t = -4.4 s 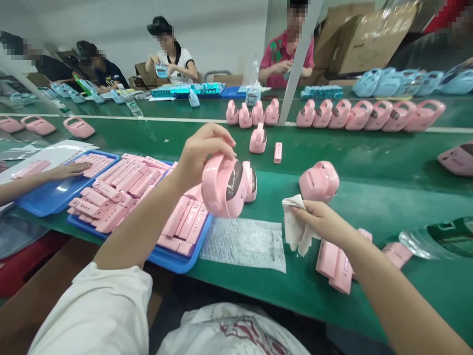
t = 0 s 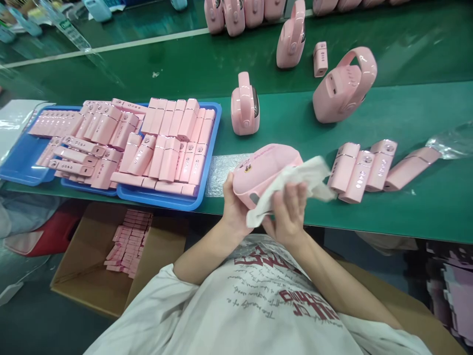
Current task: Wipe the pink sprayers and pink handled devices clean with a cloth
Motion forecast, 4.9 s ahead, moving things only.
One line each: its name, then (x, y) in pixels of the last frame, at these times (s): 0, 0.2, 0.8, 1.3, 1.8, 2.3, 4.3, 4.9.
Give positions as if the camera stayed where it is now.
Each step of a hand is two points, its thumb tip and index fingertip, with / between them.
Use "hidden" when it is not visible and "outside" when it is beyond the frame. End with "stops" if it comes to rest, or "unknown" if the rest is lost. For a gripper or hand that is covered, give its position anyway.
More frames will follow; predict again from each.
white cloth: (292, 185) (295, 190) (303, 204) (310, 169) (267, 218) (280, 185) hidden (331, 176)
pink handled device: (265, 174) (266, 175) (247, 188) (264, 179) (264, 180) (250, 173) (231, 41) (231, 41)
left hand: (229, 167)/(259, 160) (233, 167)/(262, 164) (245, 176)/(259, 193) (255, 190)/(251, 155) (262, 175)/(261, 151) (248, 177)/(253, 165) (264, 197)/(273, 194) (267, 162)/(273, 145)
right hand: (259, 218)/(267, 200) (272, 212)/(302, 178) (274, 225)/(282, 179) (309, 170)/(276, 156) (279, 169)/(256, 168) (270, 212)/(265, 181) unknown

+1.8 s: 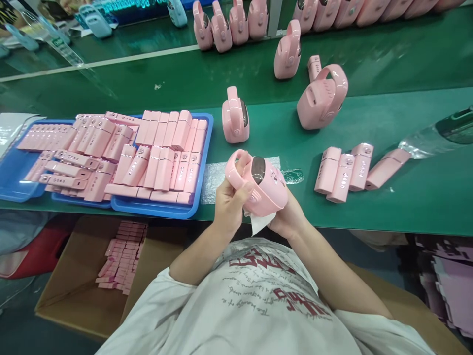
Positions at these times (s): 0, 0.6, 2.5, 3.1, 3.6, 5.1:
white cloth: (261, 222) (269, 190) hidden (318, 179) (318, 184) (288, 160)
pink handled device: (258, 184) (243, 178) (247, 62) stops
pink handled device: (235, 116) (235, 116) (235, 116) (235, 116) (235, 116) (250, 175)
pink rectangular sprayer: (327, 171) (327, 171) (327, 171) (327, 171) (326, 163) (265, 71)
left hand: (252, 181)/(251, 159) (239, 183)/(244, 173) (257, 202)/(266, 198) (258, 168)/(262, 153) (251, 139)/(247, 120) (239, 173)/(236, 162)
right hand: (269, 174)/(248, 174) (261, 216)/(255, 187) unknown

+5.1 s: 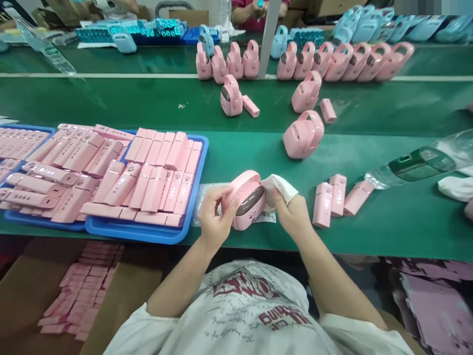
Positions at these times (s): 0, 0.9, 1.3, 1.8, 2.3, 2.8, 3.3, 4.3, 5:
white cloth: (279, 187) (263, 201) (276, 197) (270, 196) (275, 196) (279, 195) (249, 219) (277, 199) (253, 217)
pink handled device: (245, 199) (241, 201) (243, 205) (235, 198) (239, 197) (241, 198) (236, 194) (251, 213) (229, 212)
left hand: (235, 198)/(233, 188) (230, 201)/(238, 190) (233, 215)/(236, 189) (203, 184)/(224, 185) (221, 199)/(224, 189) (255, 229)/(230, 185) (261, 226)/(245, 194) (264, 256)/(246, 198) (247, 250)/(226, 200)
right hand: (273, 186)/(266, 178) (255, 214)/(248, 194) (271, 198)/(258, 186) (259, 204)/(252, 188) (266, 197)/(260, 197) (276, 200)/(266, 193) (248, 236)/(230, 220) (271, 210)/(257, 195) (255, 233)/(240, 213)

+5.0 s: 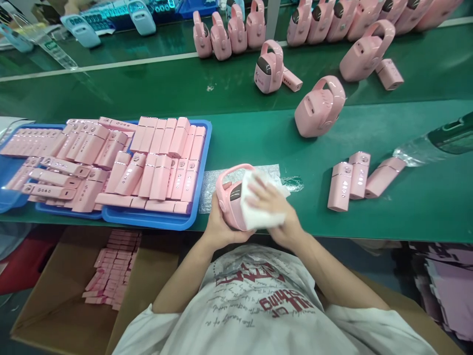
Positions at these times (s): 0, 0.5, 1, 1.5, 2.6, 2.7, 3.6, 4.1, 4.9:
white cloth: (260, 202) (293, 201) (277, 189) (255, 186) (281, 168) (282, 167) (216, 50) (234, 38) (304, 199)
pink handled device: (236, 198) (254, 211) (252, 219) (249, 220) (244, 184) (251, 191) (230, 89) (232, 81) (232, 81)
pink rectangular sprayer: (340, 186) (340, 186) (340, 186) (340, 186) (340, 186) (340, 186) hidden hidden (305, 175)
left hand: (256, 236)/(231, 186) (248, 258)/(237, 188) (237, 268)/(240, 195) (242, 265)/(248, 186) (231, 209)/(234, 176) (238, 224)/(235, 177) (257, 226)/(263, 212) unknown
right hand: (263, 218)/(246, 198) (298, 213)/(274, 186) (287, 201)/(266, 185) (254, 194)/(257, 202) unknown

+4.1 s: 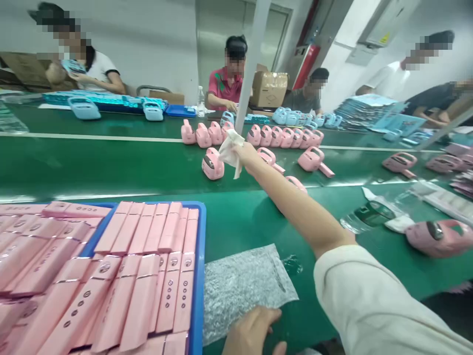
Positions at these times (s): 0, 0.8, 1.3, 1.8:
white cloth: (231, 150) (312, 285) (211, 177) (313, 181)
pink rectangular sprayer: hidden (304, 255) (264, 220) (224, 185)
right hand: (232, 150)/(228, 152) (317, 284)/(303, 257) (212, 183)/(215, 179) (313, 182)/(312, 185)

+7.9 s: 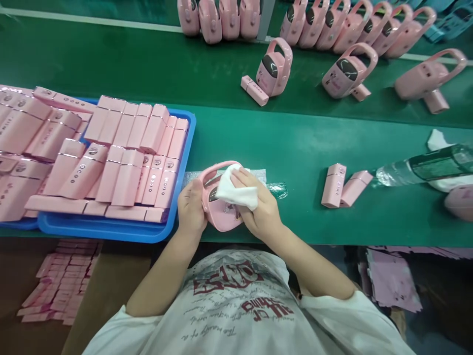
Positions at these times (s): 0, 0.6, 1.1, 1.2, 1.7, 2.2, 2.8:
white cloth: (236, 188) (271, 178) (250, 192) (242, 188) (255, 176) (257, 184) (250, 241)
pink handled device: (222, 198) (228, 208) (227, 215) (227, 213) (240, 198) (244, 211) (252, 204)
left hand: (196, 176)/(214, 174) (199, 172)/(221, 180) (206, 177)/(218, 197) (207, 179)/(218, 197) (243, 222)/(228, 179) (248, 239)/(227, 178) (259, 223)/(228, 184)
right hand: (233, 209)/(223, 187) (297, 174)/(262, 175) (239, 188)/(232, 181) (237, 183)/(230, 185) (256, 170)/(247, 168) (258, 177)/(241, 165) (255, 238)/(283, 198)

